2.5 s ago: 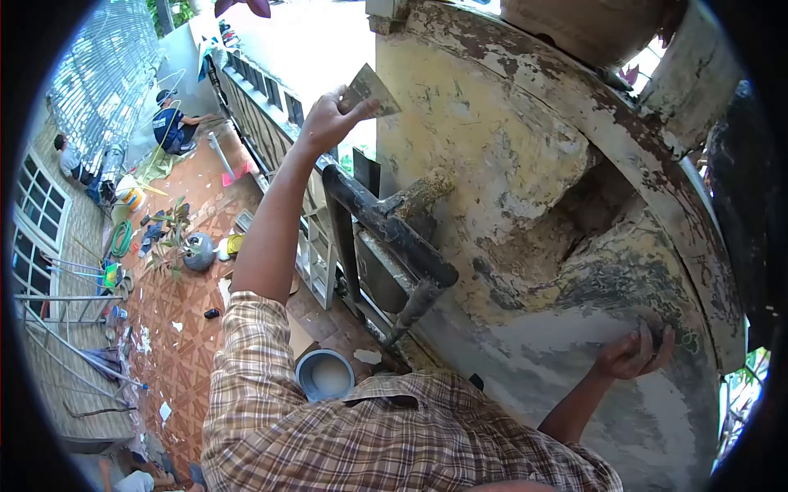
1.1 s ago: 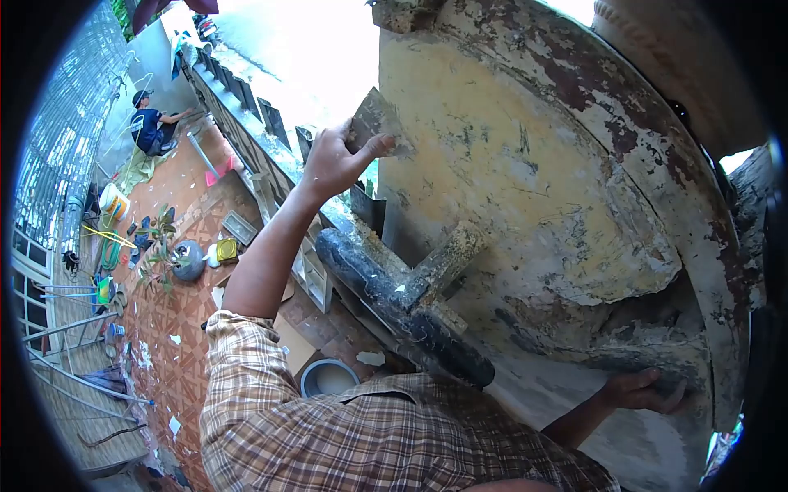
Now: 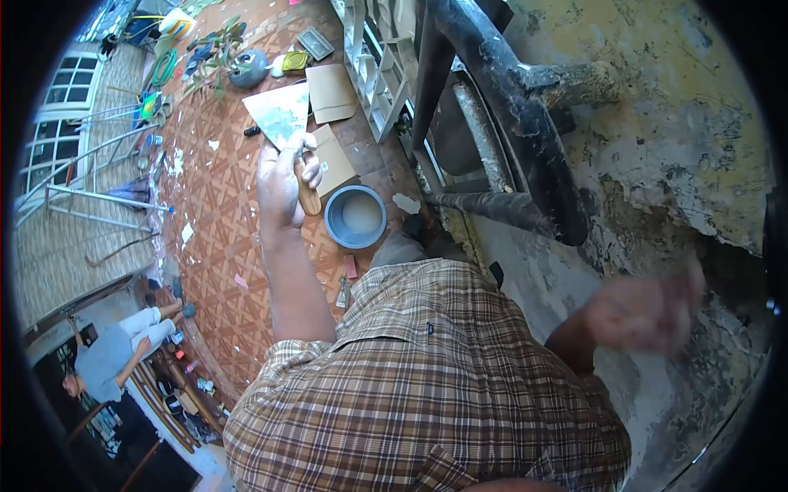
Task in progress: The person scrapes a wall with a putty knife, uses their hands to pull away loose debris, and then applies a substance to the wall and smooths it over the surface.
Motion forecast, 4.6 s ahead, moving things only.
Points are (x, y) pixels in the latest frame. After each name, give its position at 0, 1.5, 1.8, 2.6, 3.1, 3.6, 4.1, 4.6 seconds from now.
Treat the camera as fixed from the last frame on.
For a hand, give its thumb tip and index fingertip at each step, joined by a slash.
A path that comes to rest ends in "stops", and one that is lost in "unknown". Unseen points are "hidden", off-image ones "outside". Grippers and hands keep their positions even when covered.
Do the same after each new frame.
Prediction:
putty knife with wooden handle: (286, 133) outside outside outside outside outside outside outside
small piece of sandpaper: (689, 280) hidden hidden (598, 222) (599, 224) (601, 217) (598, 223) (596, 228)
left hand: (297, 136)/(297, 127) outside outside outside outside outside outside outside
right hand: (647, 327)/(684, 289) (530, 207)/(575, 196) (545, 211)/(589, 201) (587, 211)/(587, 207) (589, 211)/(587, 207) (592, 209)/(591, 205) (588, 210)/(586, 208) (588, 217)/(585, 210)

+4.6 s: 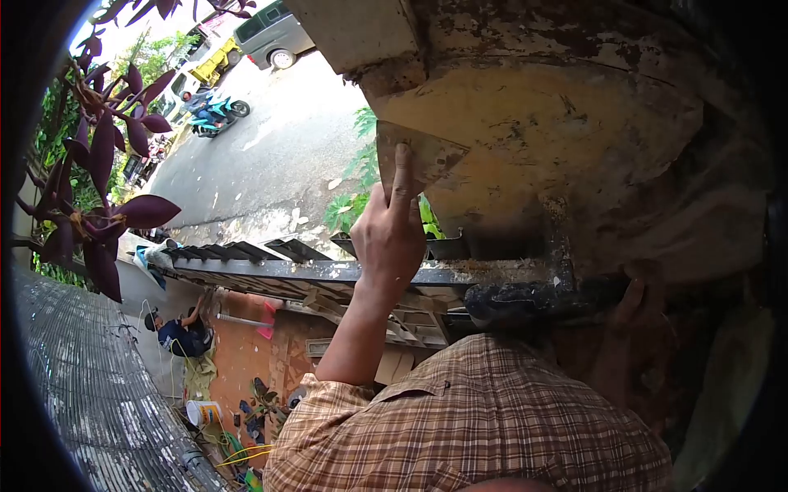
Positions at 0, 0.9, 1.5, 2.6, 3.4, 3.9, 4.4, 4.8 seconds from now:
putty knife with wooden handle: (411, 162) (314, 122) (326, 129) stops
left hand: (412, 196)/(398, 148) (339, 125)/(320, 124) (346, 131)/(334, 130) (342, 130)/(332, 129) (344, 134)/(332, 136) (356, 135)/(344, 139) stops

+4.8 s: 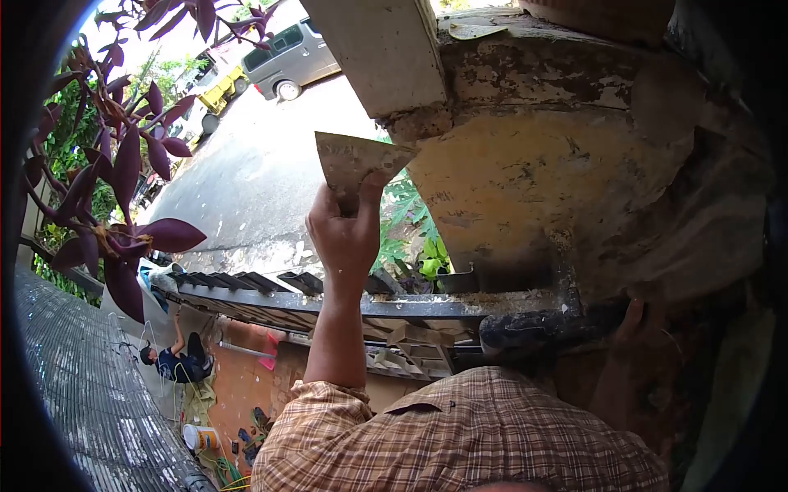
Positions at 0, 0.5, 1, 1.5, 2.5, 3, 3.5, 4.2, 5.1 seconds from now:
putty knife with wooden handle: (353, 165) (350, 167) (371, 169) (385, 157) (420, 242) (451, 249) (481, 224) (315, 184) (313, 169)
left hand: (375, 174)/(364, 182) (373, 172)/(360, 179) (393, 173)/(387, 171) (412, 166)/(401, 172) (425, 246)/(384, 250) (398, 300)/(246, 326) (456, 243)/(447, 236) (355, 172)/(336, 157) (362, 161)/(357, 153)
right hand: (639, 296)/(633, 291) (639, 298)/(632, 291) (641, 297)/(633, 291) (639, 297)/(633, 292) (628, 303)/(634, 295) (504, 270)/(511, 250) (481, 239)/(485, 222) (515, 167)/(508, 131) (506, 167)/(498, 135)

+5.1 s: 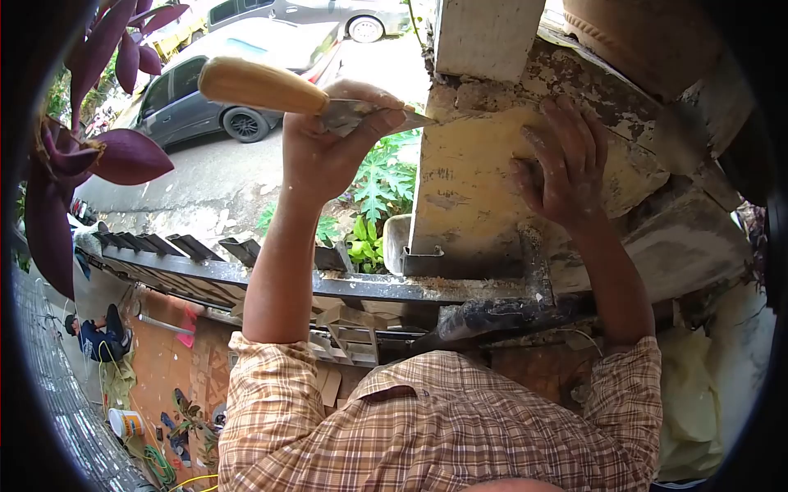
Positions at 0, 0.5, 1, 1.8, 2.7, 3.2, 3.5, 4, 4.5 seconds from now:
putty knife with wooden handle: (330, 108) (341, 97) (330, 95) (295, 91) (338, 106) (333, 98) (357, 120) (352, 131) (554, 340)
left hand: (393, 115)/(391, 104) (399, 114)/(401, 101) (391, 115)/(390, 95) (373, 103)/(365, 80) (411, 115)/(415, 100) (408, 113)/(410, 95) (419, 135)/(422, 120) (418, 136)/(420, 122) (576, 331)/(588, 308)
right hand: (520, 159)/(529, 129) (519, 158)/(529, 130) (524, 158)/(528, 135) (525, 155)/(528, 134) (526, 158)/(527, 137) (523, 156)/(529, 135) (523, 158)/(527, 136) (523, 161)/(529, 136) (512, 313)/(514, 283)

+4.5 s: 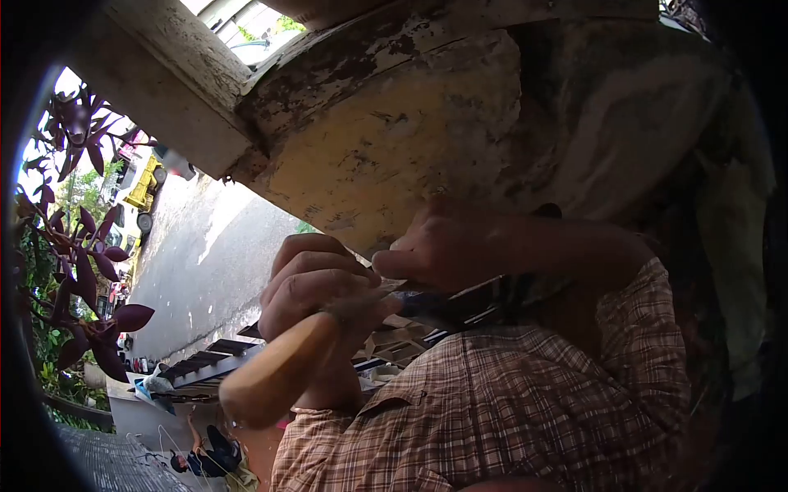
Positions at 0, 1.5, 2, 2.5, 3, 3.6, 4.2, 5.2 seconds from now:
putty knife with wooden handle: (335, 322) (544, 156) (533, 127) (529, 126) (525, 127) (533, 126) (505, 106) (506, 192)
left hand: (404, 297)/(365, 278) (561, 185)/(566, 176) (541, 151)/(553, 142) (536, 149)/(557, 146) (533, 155)/(554, 148) (561, 163)/(541, 157) (538, 161)/(496, 113) (532, 192)/(497, 198)
right hand: (403, 292)/(385, 267) (544, 158)/(533, 159) (537, 133)/(533, 142) (534, 132)/(535, 148) (529, 134)/(530, 147) (537, 128)/(528, 139) (527, 123)/(502, 105) (632, 67)/(630, 42)

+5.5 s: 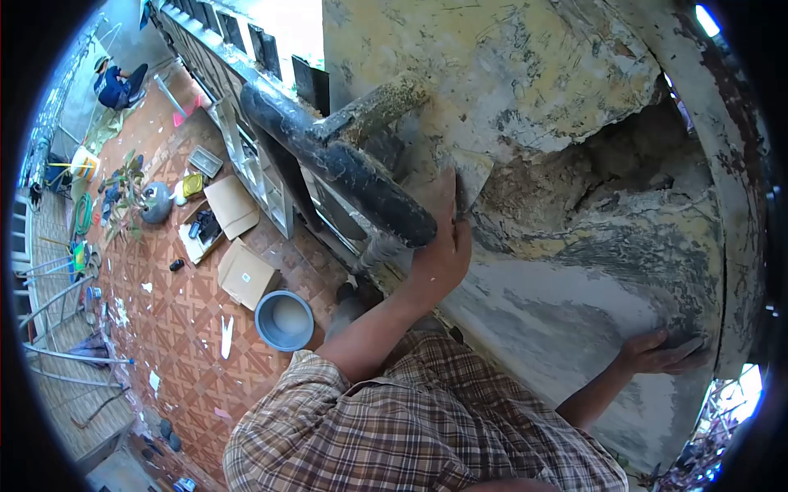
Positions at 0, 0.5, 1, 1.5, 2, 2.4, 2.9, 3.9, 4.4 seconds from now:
putty knife with wooden handle: (468, 180) (463, 164) (460, 161) (466, 160) (469, 161) (466, 170) (467, 169) (475, 164) (465, 154)
left hand: (459, 224)/(444, 176) (461, 210)/(445, 154) (466, 218)/(447, 162) (467, 207)/(448, 154) (470, 213)/(449, 159) (467, 218)/(447, 166) (462, 203)/(438, 154) (468, 209)/(446, 153) (463, 185)/(433, 134)

